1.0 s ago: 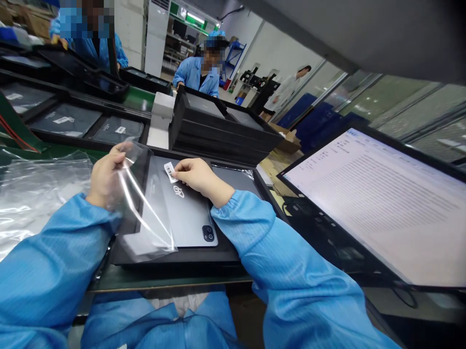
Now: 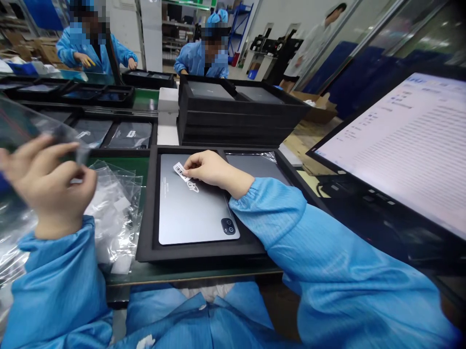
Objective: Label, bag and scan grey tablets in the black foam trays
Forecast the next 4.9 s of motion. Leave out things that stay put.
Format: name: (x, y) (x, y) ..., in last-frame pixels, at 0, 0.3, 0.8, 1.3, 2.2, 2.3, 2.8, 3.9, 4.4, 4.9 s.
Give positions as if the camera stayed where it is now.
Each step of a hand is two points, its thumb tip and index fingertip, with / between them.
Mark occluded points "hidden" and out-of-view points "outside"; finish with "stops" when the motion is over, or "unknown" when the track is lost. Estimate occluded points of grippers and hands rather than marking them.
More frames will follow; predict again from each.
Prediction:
clear plastic bag: (36, 131) (98, 214) (75, 219) (75, 219) (75, 219) (75, 219) (75, 219) hidden hidden hidden
white barcode label: (181, 172) (183, 167) (238, 140) (218, 166) hidden hidden hidden hidden hidden hidden
grey tablet: (195, 201) (195, 201) (194, 192) (227, 204) (295, 214) stops
clear plastic bag: (253, 167) (253, 167) (253, 167) (253, 167) (253, 167) (253, 167) (279, 189) hidden (81, 205) (74, 209)
white barcode label: (264, 182) (264, 182) (264, 182) (264, 182) (264, 182) (264, 182) (264, 182) (269, 182) (270, 182) (293, 161)
left hand: (107, 174)/(93, 180) (128, 175)/(118, 174) (236, 212)/(231, 203) (245, 148)/(220, 166) (306, 224)/(294, 196) (307, 226)/(301, 197) (275, 176)/(258, 180) unknown
right hand: (183, 175)/(185, 175) (187, 169)/(188, 169) (232, 149)/(239, 148) (214, 176)/(223, 174) outside outside (322, 184)/(330, 190) (269, 185)/(279, 180) (269, 185)/(282, 180) (291, 162)/(311, 161)

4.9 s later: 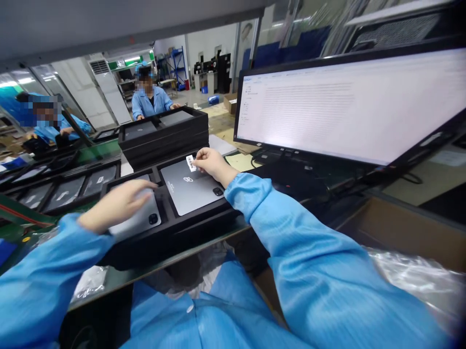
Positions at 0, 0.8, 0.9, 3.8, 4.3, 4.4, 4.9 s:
white barcode label: (191, 163) (201, 155) (192, 182) hidden hidden hidden hidden
grey tablet: (191, 185) (183, 179) (172, 183) hidden hidden hidden hidden
black foam tray: (82, 188) (82, 188) (82, 188) hidden hidden (87, 186) (54, 130)
clear plastic bag: hidden hidden hidden (60, 186) (46, 187) (42, 187) outside
grey tablet: hidden hidden hidden (60, 186) (46, 187) (42, 187) outside
grey tablet in clear bag: hidden hidden hidden (93, 178) (82, 176) (79, 176) outside
left hand: (154, 193)/(152, 188) (196, 151)/(193, 162) (170, 146)/(174, 158) unknown
right hand: (190, 164)/(198, 160) (196, 156)/(206, 154) (190, 182)/(195, 174) (191, 188)/(182, 180) (189, 195)/(191, 196) stops

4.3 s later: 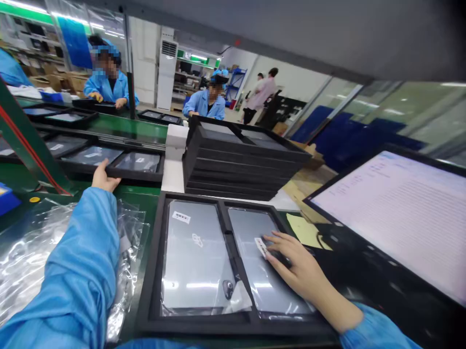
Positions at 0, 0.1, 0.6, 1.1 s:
black foam tray: hidden (117, 156) (136, 73) hidden
clear plastic bag: (99, 153) (94, 151) (109, 59) hidden
grey tablet: (99, 154) (94, 152) (108, 64) hidden
grey tablet in clear bag: (143, 158) (140, 156) (193, 8) (345, 246)
right hand: (268, 253)/(266, 253) (269, 252)/(267, 253) (270, 250)/(268, 251) (372, 277)/(333, 237)

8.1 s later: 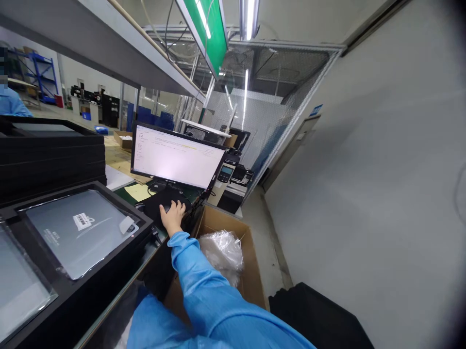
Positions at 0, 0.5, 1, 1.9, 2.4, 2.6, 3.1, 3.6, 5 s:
clear plastic bag: (16, 281) (16, 281) outside hidden hidden hidden hidden hidden hidden
white barcode label: hidden outside outside outside outside outside (3, 203) outside hidden
grey tablet: (15, 283) (15, 283) (15, 283) (15, 283) (15, 283) (15, 283) outside outside outside
right hand: (162, 206)/(172, 202) (155, 291)/(136, 287) unknown

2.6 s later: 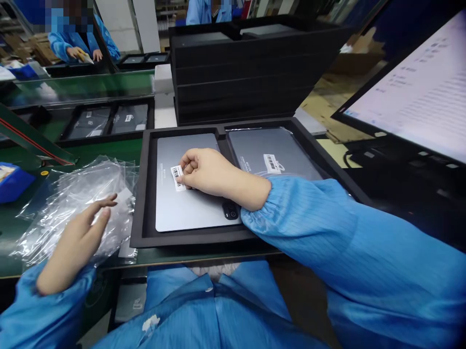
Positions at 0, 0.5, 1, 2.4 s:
white barcode label: (178, 177) (231, 105) (210, 173) hidden
grey tablet: (194, 184) (195, 179) (197, 143) (257, 153)
left hand: (111, 209)/(116, 204) (247, 190)/(243, 185) (197, 90)/(197, 137) (322, 192)/(298, 169)
right hand: (178, 183)/(181, 172) (235, 108)/(239, 88) (207, 174)/(210, 165) (408, 111)/(404, 125)

